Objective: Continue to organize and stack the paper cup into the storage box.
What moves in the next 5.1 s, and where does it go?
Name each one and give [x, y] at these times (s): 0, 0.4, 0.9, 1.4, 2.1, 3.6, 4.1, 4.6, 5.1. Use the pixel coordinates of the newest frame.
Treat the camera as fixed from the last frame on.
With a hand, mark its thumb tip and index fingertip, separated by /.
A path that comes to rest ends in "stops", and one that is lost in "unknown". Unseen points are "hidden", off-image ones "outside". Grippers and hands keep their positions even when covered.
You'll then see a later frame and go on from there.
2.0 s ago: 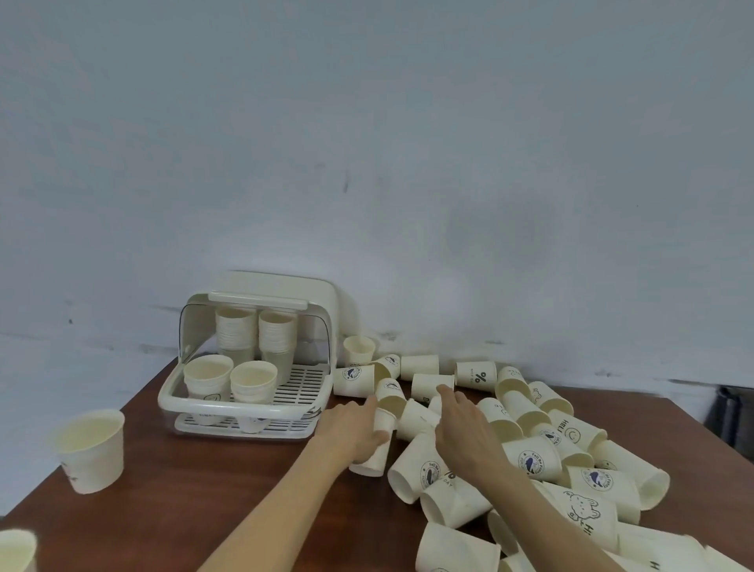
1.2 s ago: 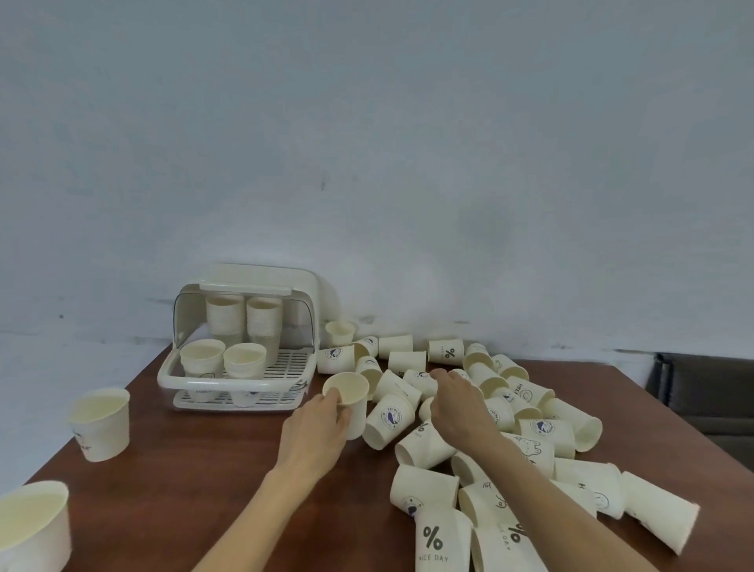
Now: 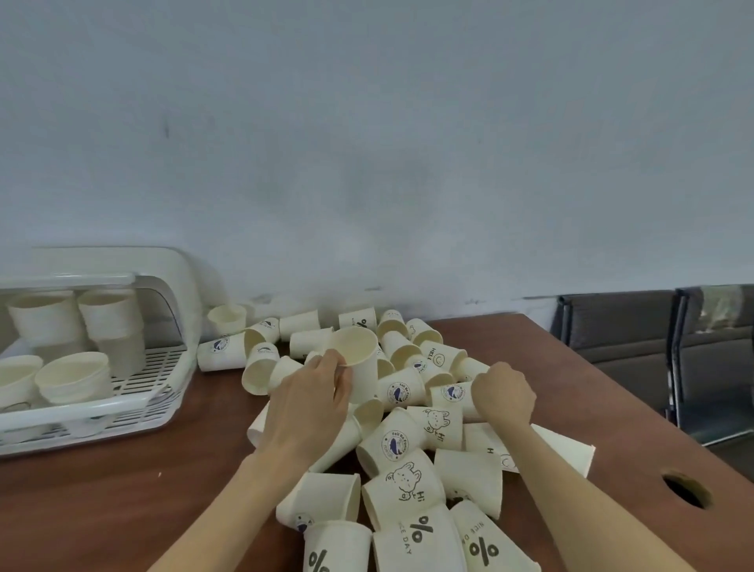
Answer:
white paper cup: [356, 362] [369, 362] [360, 364] [318, 375] [196, 412] outside outside outside outside
white paper cup with small print: [471, 369] [475, 373] [487, 358] [473, 338] [346, 356] [49, 321] [46, 330] [65, 360] [60, 369]
left hand: [347, 365]/[341, 377] [362, 365]/[355, 375] [353, 367]/[345, 377] [313, 376]/[308, 386] [187, 417]/[187, 426] outside outside outside outside
right hand: [490, 379]/[491, 382] [492, 382]/[494, 380] [501, 371]/[505, 368] [498, 346]/[488, 350] [369, 347]/[371, 359] [82, 330]/[76, 325] [68, 345]/[66, 346] [100, 371]/[91, 369] [88, 379]/[84, 373]

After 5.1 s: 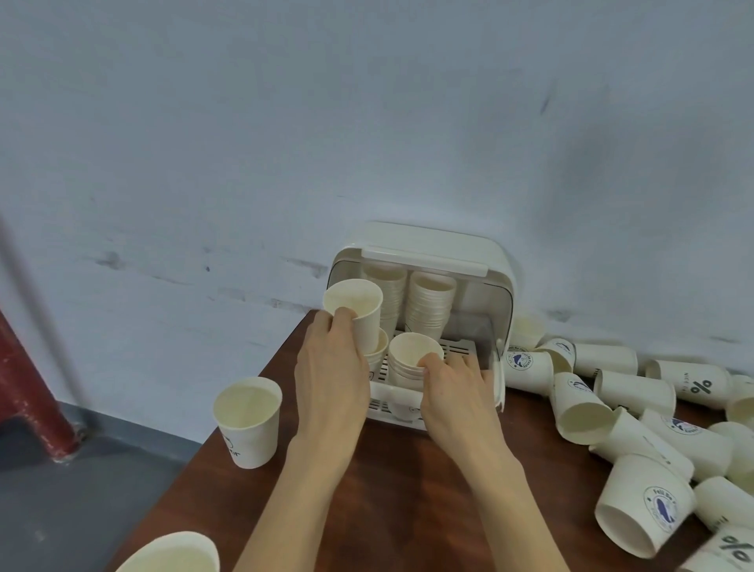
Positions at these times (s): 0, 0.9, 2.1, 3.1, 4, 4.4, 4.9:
white paper cup: [356, 314] [361, 342] stops
white paper cup with faint logo: [171, 555] [171, 555] [230, 505] [352, 516] [553, 567] outside outside
left hand: [343, 338]/[347, 310] [351, 364]/[358, 331] outside outside outside outside outside
right hand: [434, 373]/[424, 362] [458, 392]/[441, 345] [505, 508]/[468, 443] outside/[564, 507] outside outside outside

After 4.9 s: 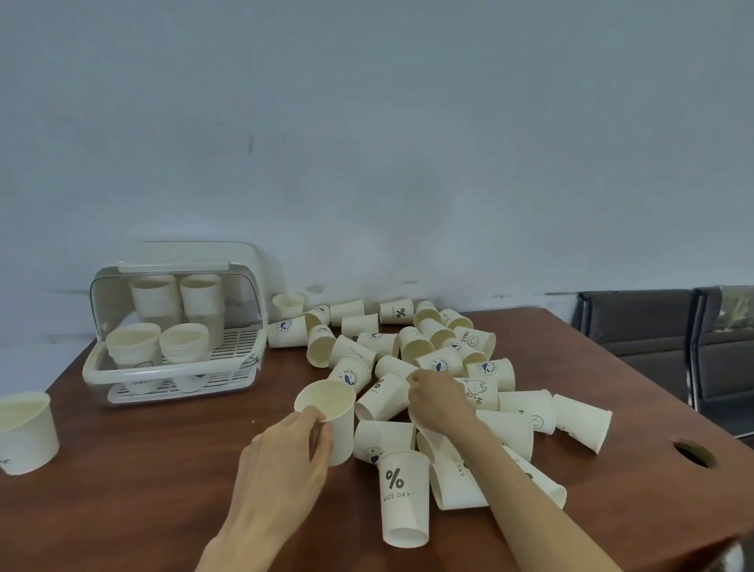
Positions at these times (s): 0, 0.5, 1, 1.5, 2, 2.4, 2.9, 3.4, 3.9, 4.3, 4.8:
white paper cup with faint logo: [330, 420] [312, 422] [293, 422] [240, 420] [179, 425] [150, 428] [126, 424] [127, 412] [108, 297] [129, 324] [142, 333]
paper cup with percent sign: [383, 397] [369, 396] [353, 377] [297, 382] [231, 382] [180, 314] [174, 331] [179, 335] stops
left hand: [329, 424]/[326, 437] [309, 423]/[304, 434] [286, 421]/[278, 436] [223, 419]/[217, 435] [154, 421]/[150, 441] [120, 422]/[123, 434] [95, 418]/[97, 429] [97, 406]/[95, 423] [75, 297]/[83, 310] [90, 333]/[106, 321] [105, 349]/[122, 334]
right hand: [421, 393]/[417, 393] [393, 388]/[393, 384] [379, 361]/[375, 364] [320, 372]/[312, 375] [253, 369]/[246, 372] [202, 311]/[194, 310] [195, 320]/[186, 317] [194, 347]/[194, 341] [204, 360]/[197, 339] [206, 361]/[199, 337] [207, 362]/[199, 333]

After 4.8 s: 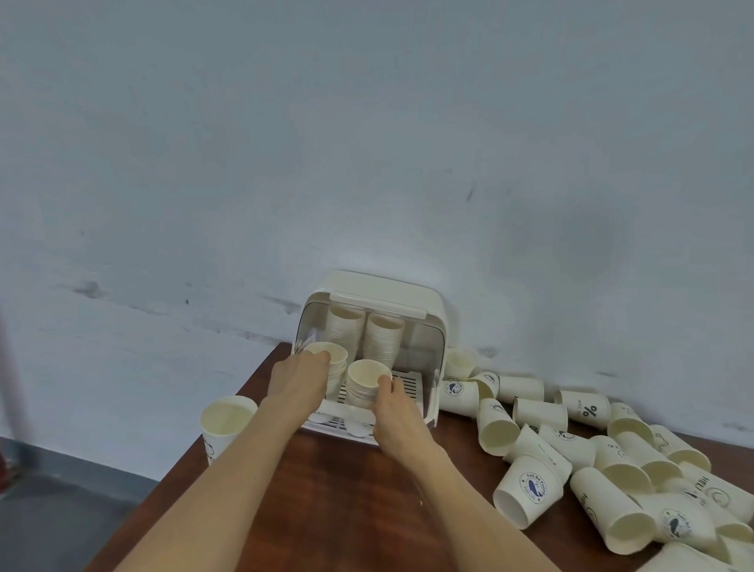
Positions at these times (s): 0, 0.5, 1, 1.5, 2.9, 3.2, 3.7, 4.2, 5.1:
paper cup with blue whale logo: [528, 491] [528, 491] [528, 491] hidden [541, 498] [538, 498] [543, 499] [567, 505] [676, 460]
left hand: [307, 374]/[320, 361] [323, 382]/[329, 354] [351, 415]/[357, 386] [465, 459]/[465, 433] [550, 480]/[537, 452] [549, 461]/[538, 441] [548, 475]/[530, 464] [574, 484]/[552, 475] [689, 455]/[664, 450]
right hand: [387, 415]/[383, 380] [387, 418]/[383, 373] [401, 446]/[404, 382] [518, 468]/[511, 420] [609, 495]/[595, 451] [613, 497]/[599, 450] [630, 519]/[610, 470] [654, 525]/[630, 475] [747, 484]/[726, 484]

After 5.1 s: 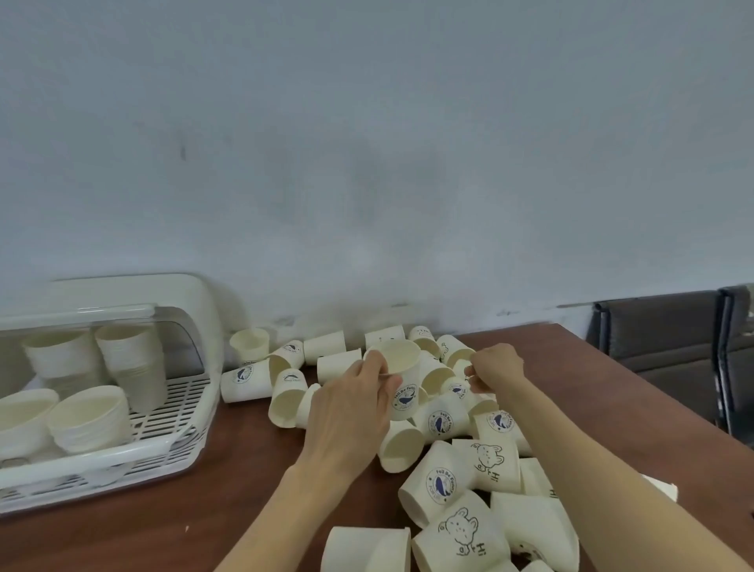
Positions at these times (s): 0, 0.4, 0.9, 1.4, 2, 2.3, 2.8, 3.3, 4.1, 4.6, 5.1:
paper cup with blue whale logo: [399, 377] [394, 352] [382, 347] [366, 359] [299, 400] [237, 436] [114, 470] [3, 505] outside outside [2, 396]
paper cup with black doodle: [455, 350] [447, 343] [450, 325] [438, 309] [367, 340] [306, 372] [214, 413] [87, 376] [79, 411] [93, 408] [93, 407]
left hand: [397, 371]/[384, 373] [396, 352]/[383, 356] [384, 348]/[373, 351] [364, 355]/[352, 360] [288, 391]/[277, 392] [221, 425]/[211, 425] [92, 467]/[80, 474] outside outside outside outside
right hand: [483, 365]/[471, 371] [459, 342]/[454, 336] [464, 316]/[457, 325] [454, 322]/[450, 321] [391, 334]/[389, 339] [327, 366]/[322, 370] [232, 406]/[224, 413] [110, 375]/[117, 388] [102, 430]/[104, 420] [112, 441]/[108, 421] [112, 439]/[110, 416]

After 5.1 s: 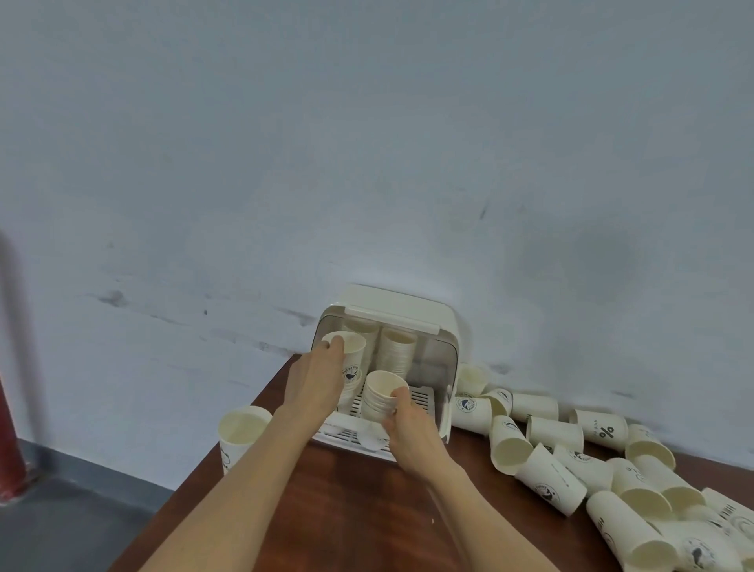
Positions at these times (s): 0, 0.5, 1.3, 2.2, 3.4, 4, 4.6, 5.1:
paper cup with blue whale logo: [348, 360] [344, 374] [340, 375] [340, 375] [340, 375] [340, 375] hidden hidden
paper cup with small lettering: [551, 479] [551, 479] [551, 479] [551, 479] [555, 480] [596, 509] outside outside
left hand: [332, 357]/[336, 347] [331, 382]/[335, 386] [351, 397]/[355, 386] [481, 485]/[484, 477] [543, 479]/[547, 485] [604, 503]/[604, 516] outside outside
right hand: [394, 420]/[394, 401] [396, 422]/[395, 398] [402, 431]/[405, 381] [510, 490]/[506, 444] [627, 515]/[607, 476] [731, 564]/[703, 524] outside outside

